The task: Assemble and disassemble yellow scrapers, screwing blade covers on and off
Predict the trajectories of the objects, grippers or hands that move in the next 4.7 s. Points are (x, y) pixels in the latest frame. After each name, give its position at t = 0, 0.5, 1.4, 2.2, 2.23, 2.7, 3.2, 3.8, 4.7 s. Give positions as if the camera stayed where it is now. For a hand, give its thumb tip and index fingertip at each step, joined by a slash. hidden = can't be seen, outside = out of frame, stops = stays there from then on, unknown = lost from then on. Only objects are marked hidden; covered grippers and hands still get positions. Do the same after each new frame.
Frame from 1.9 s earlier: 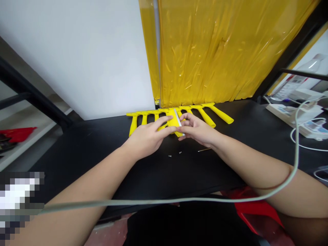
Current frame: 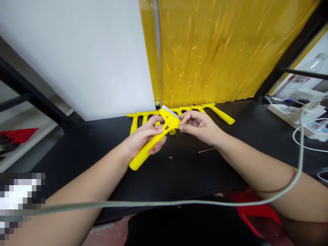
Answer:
yellow scraper: (156, 138) (157, 139) (157, 139) (156, 139) (156, 139) (152, 136) stops
small red-handled screwdriver: (212, 149) (212, 149) (212, 149) (212, 149) (212, 149) (212, 149) (204, 150) (190, 125) (185, 122)
small silver screw: (179, 126) (179, 128) hidden hidden hidden (174, 123) (172, 120) (170, 118) hidden
left hand: (165, 130)/(165, 120) (167, 132)/(164, 123) (166, 131)/(163, 123) (166, 130)/(163, 122) (165, 130)/(163, 122) (162, 127)/(158, 118) (158, 126)/(155, 116) (158, 124)/(153, 115) (163, 127)/(155, 119)
right hand: (178, 129)/(183, 126) (177, 131)/(184, 127) (178, 131)/(182, 121) (180, 130)/(185, 120) (180, 130)/(185, 120) (193, 137)/(194, 129) (208, 151)/(205, 153) (188, 129)/(182, 127) (185, 128)/(187, 124)

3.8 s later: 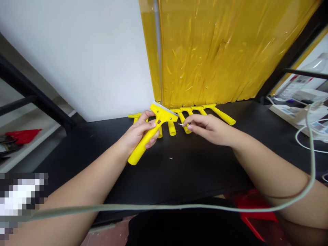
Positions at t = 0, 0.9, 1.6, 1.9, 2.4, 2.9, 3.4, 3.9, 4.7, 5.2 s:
small red-handled screwdriver: (191, 126) (186, 123) (186, 122) (185, 121) (185, 123) (185, 121) (185, 120) (185, 119) (185, 121) (176, 155)
right hand: (188, 131)/(182, 129) (186, 129)/(188, 125) (186, 125)/(186, 123) (184, 119)/(185, 121) (184, 119)/(186, 127) (185, 116)/(187, 126) (185, 116)/(187, 126) (185, 118)/(189, 126) (184, 119)/(187, 128) (174, 159)/(171, 161)

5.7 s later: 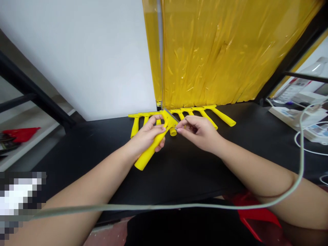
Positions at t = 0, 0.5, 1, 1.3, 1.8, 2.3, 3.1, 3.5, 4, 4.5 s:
yellow scraper: (157, 139) (161, 147) (162, 147) (155, 136) stops
small red-handled screwdriver: (189, 126) (192, 121) (190, 121) (195, 113) (188, 121) (185, 122) (185, 122) (185, 121) (187, 121) (189, 122)
small silver screw: (176, 128) (177, 126) (176, 127) (163, 116) hidden hidden hidden hidden hidden hidden
left hand: (168, 128)/(164, 120) (175, 135)/(172, 126) (174, 135)/(172, 128) (163, 126)/(161, 118) (165, 125)/(159, 118) (166, 126)/(160, 118) (166, 128)/(162, 119) stops
right hand: (177, 132)/(177, 132) (176, 127)/(178, 127) (177, 128)/(183, 125) (188, 117)/(185, 115) (186, 125)/(186, 123) (186, 126)/(185, 125) (184, 120)/(184, 121) (184, 119)/(187, 125) (186, 117)/(190, 127) (188, 117)/(191, 126)

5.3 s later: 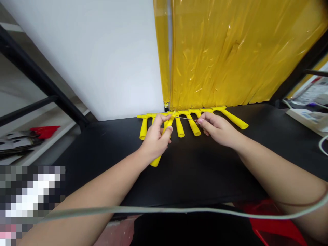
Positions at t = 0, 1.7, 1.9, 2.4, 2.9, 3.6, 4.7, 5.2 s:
yellow scraper: (163, 137) (161, 134) (138, 117) (123, 126) (127, 128) stops
small red-handled screwdriver: (195, 120) (194, 122) (207, 108) (241, 95) (242, 109) (236, 113) (239, 110) (240, 114)
left hand: (171, 127)/(170, 122) (170, 126)/(166, 118) (144, 110)/(134, 102) (128, 122)/(118, 116) (133, 120)/(132, 120) (144, 123)/(141, 119) stops
right hand: (196, 120)/(200, 126) (194, 120)/(200, 128) (206, 111)/(206, 114) (236, 98)/(240, 99) (231, 114)/(236, 113) (226, 118)/(231, 117) (231, 113)/(232, 113) unknown

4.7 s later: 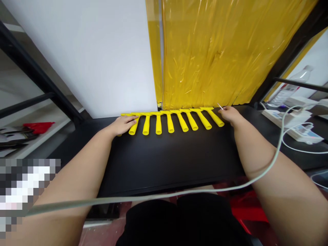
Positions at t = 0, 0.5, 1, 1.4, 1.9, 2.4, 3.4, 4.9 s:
yellow scraper: (122, 124) (122, 124) (123, 125) (123, 116) (123, 116) (123, 116) (125, 122) (123, 124)
small red-handled screwdriver: (223, 110) (225, 113) (226, 117) (224, 117) (223, 117) (224, 118) (226, 118) (221, 108)
left hand: (136, 121)/(137, 117) (136, 121)/(137, 117) (131, 115)/(131, 111) (154, 130)/(154, 129) unknown

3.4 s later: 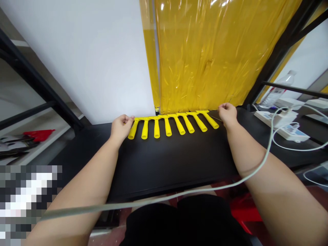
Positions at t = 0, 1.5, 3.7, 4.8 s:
yellow scraper: (210, 119) (210, 119) (158, 146) (166, 150)
small red-handled screwdriver: (221, 121) (216, 111) (221, 120) (175, 129)
left hand: (133, 117)/(132, 123) (124, 126)/(123, 123) (166, 152)/(161, 145) (171, 156)/(170, 152)
right hand: (219, 110)/(219, 108) (212, 113)/(212, 111) (213, 117)/(222, 116) (174, 128)/(178, 121)

